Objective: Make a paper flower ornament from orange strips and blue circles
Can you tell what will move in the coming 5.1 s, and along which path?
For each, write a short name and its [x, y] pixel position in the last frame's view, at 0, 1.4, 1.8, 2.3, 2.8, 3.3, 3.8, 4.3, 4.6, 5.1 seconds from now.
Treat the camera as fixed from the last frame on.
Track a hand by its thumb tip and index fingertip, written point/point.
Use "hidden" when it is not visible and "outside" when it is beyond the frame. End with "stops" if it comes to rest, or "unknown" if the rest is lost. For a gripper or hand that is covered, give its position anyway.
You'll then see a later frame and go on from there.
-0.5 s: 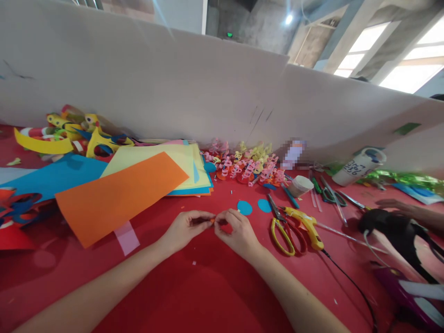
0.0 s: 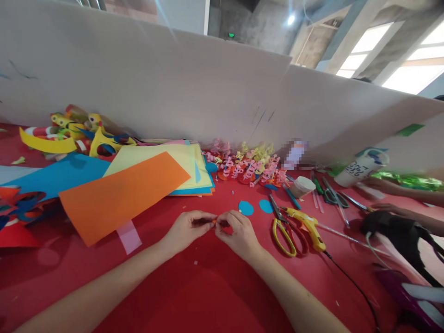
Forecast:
left hand: [214, 226]/[218, 220] [215, 225]/[217, 221] [216, 226]/[216, 216] [213, 221]/[214, 214] [214, 225]/[217, 220] [213, 223]/[218, 218] [213, 223]/[214, 222] [211, 226]/[211, 227] [216, 224]/[215, 221] [214, 223]/[214, 220]

